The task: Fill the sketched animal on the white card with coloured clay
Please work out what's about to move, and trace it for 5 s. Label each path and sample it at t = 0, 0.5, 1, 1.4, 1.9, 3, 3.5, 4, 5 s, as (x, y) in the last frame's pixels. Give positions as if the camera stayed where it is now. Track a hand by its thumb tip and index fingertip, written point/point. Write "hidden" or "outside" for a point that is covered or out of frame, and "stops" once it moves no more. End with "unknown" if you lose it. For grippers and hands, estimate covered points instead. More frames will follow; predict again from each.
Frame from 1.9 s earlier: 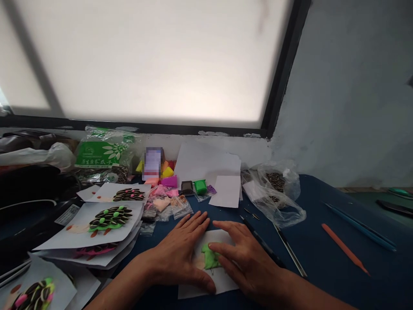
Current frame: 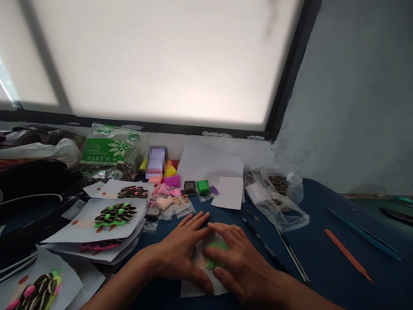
left hand: (215, 297)/(219, 226) (211, 237)/(214, 218) (209, 229)/(211, 233) stops
right hand: (214, 270)/(204, 252) (226, 268)/(212, 256) (228, 272)/(217, 267) (223, 293)/(212, 282) (220, 291)/(207, 272) (222, 282)/(208, 257) (227, 278)/(216, 265) (228, 280)/(217, 263) (226, 280)/(215, 261)

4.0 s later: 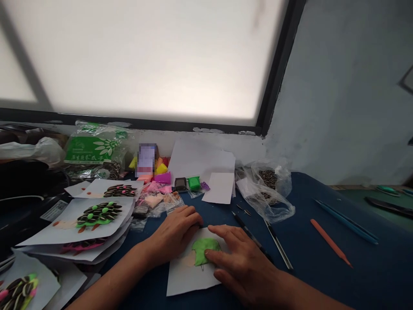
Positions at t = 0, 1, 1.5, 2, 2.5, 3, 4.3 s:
right hand: (214, 271)/(204, 255) (212, 271)/(202, 254) (220, 257)/(212, 249) (218, 264)/(214, 257) (214, 284)/(206, 263) (214, 282)/(209, 260) (220, 261)/(214, 252)

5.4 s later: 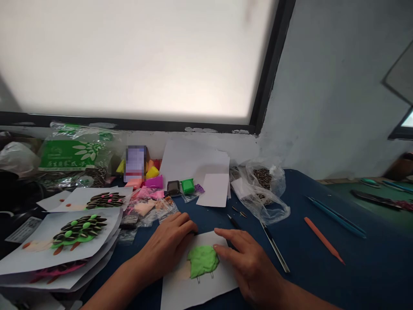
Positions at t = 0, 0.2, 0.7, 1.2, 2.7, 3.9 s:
right hand: (234, 257)/(213, 249) (227, 266)/(209, 252) (219, 265)/(208, 247) (218, 264)/(210, 246) (204, 273)/(199, 247) outside/(195, 269)

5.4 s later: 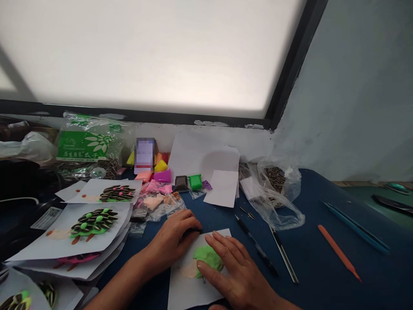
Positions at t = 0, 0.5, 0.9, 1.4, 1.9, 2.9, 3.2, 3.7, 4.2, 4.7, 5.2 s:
left hand: (196, 228)/(201, 233) (196, 229)/(201, 234) (197, 228)/(202, 234) (198, 229)/(202, 233) (197, 228)/(202, 234) (197, 234)/(210, 235) stops
right hand: outside/(198, 263) outside/(197, 260) outside/(200, 268) outside/(201, 272) outside/(205, 273) (220, 302)/(215, 266) (222, 295)/(218, 260) (224, 295)/(220, 262) (223, 293)/(221, 258) (235, 258)/(218, 251) (218, 280)/(214, 251)

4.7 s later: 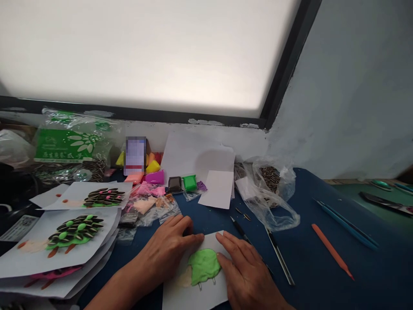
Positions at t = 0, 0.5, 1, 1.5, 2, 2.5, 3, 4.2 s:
left hand: (191, 237)/(204, 239) (192, 238)/(205, 240) (191, 238)/(205, 239) (192, 239)/(205, 240) (191, 239)/(205, 240) (191, 237)/(194, 240) (187, 242)/(192, 241) (186, 242)/(196, 233)
right hand: (231, 263)/(213, 255) (213, 288)/(209, 256) (214, 291)/(212, 259) (206, 301)/(204, 254) (211, 296)/(209, 250) (213, 280)/(214, 239) (212, 284)/(213, 241) (212, 257)/(197, 248)

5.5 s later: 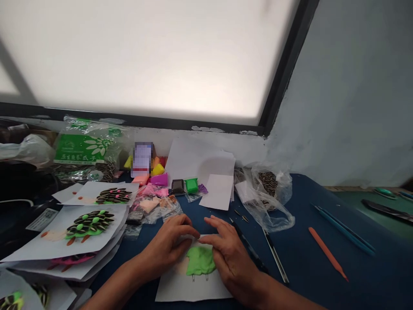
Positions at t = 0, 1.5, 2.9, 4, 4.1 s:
right hand: (217, 250)/(199, 243) (219, 254)/(202, 245) (199, 275)/(200, 268) (194, 271)/(195, 234) (192, 272)/(194, 234)

